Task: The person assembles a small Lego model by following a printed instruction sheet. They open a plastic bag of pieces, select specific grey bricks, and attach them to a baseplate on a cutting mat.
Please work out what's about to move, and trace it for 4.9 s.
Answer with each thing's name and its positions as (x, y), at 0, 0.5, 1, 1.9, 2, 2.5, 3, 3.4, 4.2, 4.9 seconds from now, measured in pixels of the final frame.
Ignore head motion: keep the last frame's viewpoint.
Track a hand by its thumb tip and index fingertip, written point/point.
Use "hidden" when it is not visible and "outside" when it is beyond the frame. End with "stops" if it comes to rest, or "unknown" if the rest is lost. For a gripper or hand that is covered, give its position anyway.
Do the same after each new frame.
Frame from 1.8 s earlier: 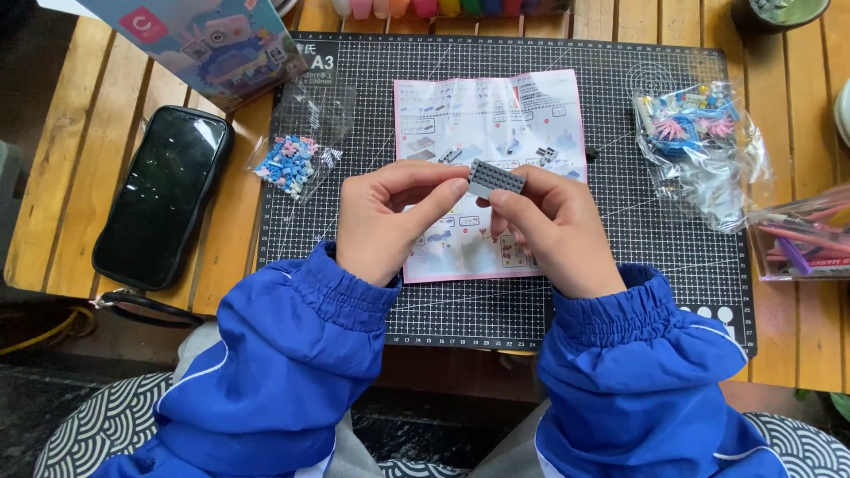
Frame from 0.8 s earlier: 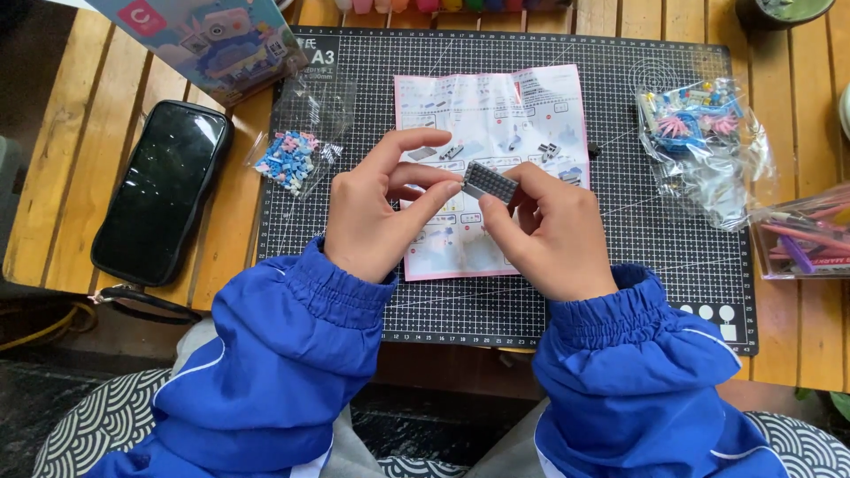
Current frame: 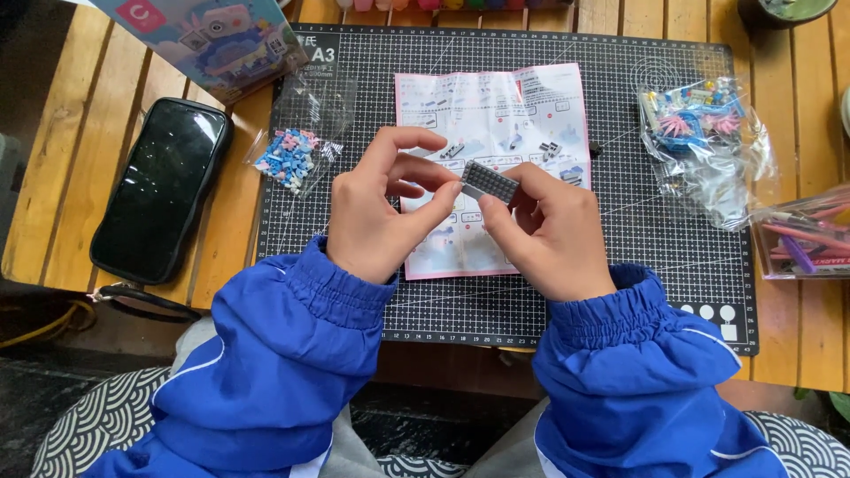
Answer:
grey studded Lego plate assembly: (489, 185) (486, 187) (487, 195) (499, 197) (497, 199) (495, 203) (480, 227) (471, 243) (481, 185) (481, 196)
left hand: (456, 186)/(440, 147) (451, 190)/(438, 151) (452, 204)/(452, 156) (466, 210)/(465, 161) (465, 212)/(464, 163) (454, 218)/(456, 168) (448, 248)/(474, 196) (445, 265)/(474, 214) (479, 210)/(476, 156) (489, 223)/(485, 167)
right hand: (486, 197)/(492, 202) (485, 200)/(488, 203) (489, 206)/(486, 207) (502, 204)/(493, 215) (500, 205)/(492, 216) (494, 212)/(486, 222) (484, 235)/(480, 241) (475, 250)/(472, 256) (516, 182)/(476, 197) (515, 190)/(480, 198)

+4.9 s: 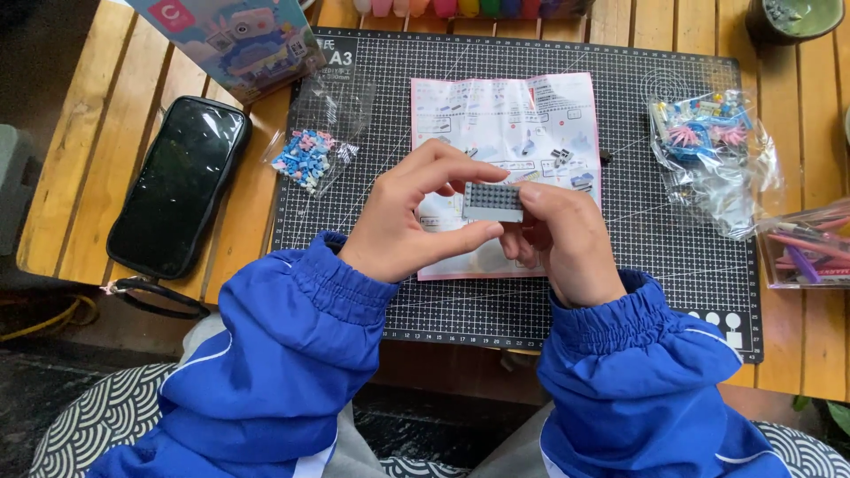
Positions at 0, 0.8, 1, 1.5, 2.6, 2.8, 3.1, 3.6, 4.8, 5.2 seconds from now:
grey studded Lego plate assembly: (493, 202) (467, 199) (467, 203) (498, 224) (480, 211) (476, 230) (470, 232) (478, 229) (467, 219) (465, 221)
left hand: (501, 228)/(499, 174) (489, 210)/(471, 168) (488, 213)/(470, 177) (499, 261)/(504, 189) (471, 200)/(474, 190) (479, 219)/(477, 212) (475, 231)/(466, 191) (473, 252)/(456, 203) (449, 238)/(457, 197) (444, 237)/(452, 196)
right hand: (525, 197)/(490, 204) (496, 218)/(480, 218) (495, 213)/(481, 217) (512, 208)/(513, 226) (493, 221)/(494, 212) (488, 220)/(494, 188) (484, 225)/(482, 194) (501, 211)/(501, 201) (488, 229)/(490, 201) (430, 418)/(486, 424)

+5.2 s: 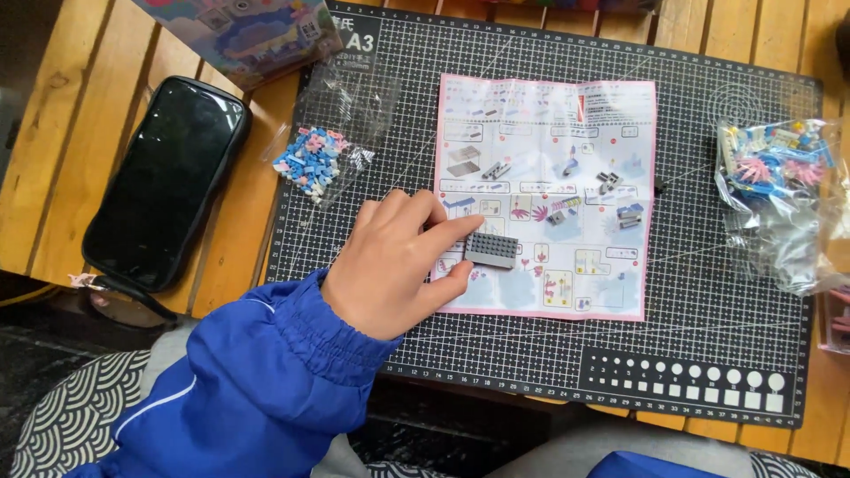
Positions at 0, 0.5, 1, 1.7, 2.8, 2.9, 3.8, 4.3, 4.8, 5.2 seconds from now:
left hand: (467, 265)/(479, 220) (466, 263)/(478, 219) (462, 263)/(472, 219) (462, 266)/(463, 233) stops

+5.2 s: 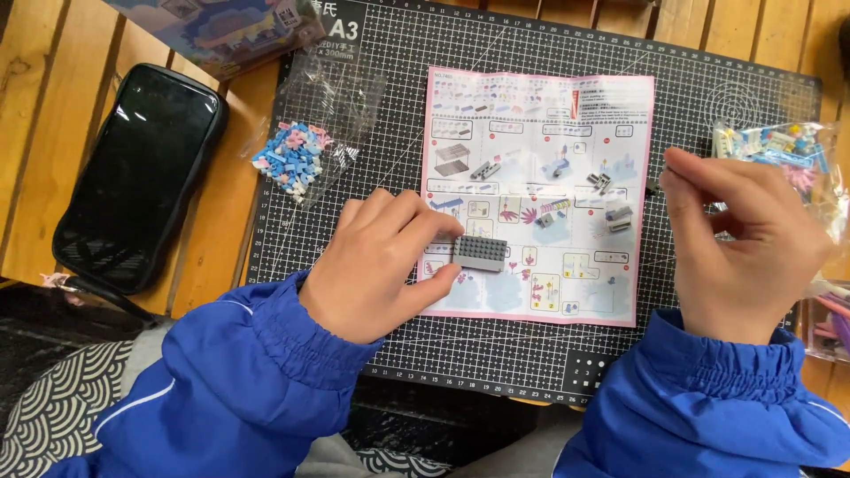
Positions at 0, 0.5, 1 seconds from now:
right hand: (669, 165)/(679, 155) (609, 192)/(615, 196) (561, 207)/(568, 209)

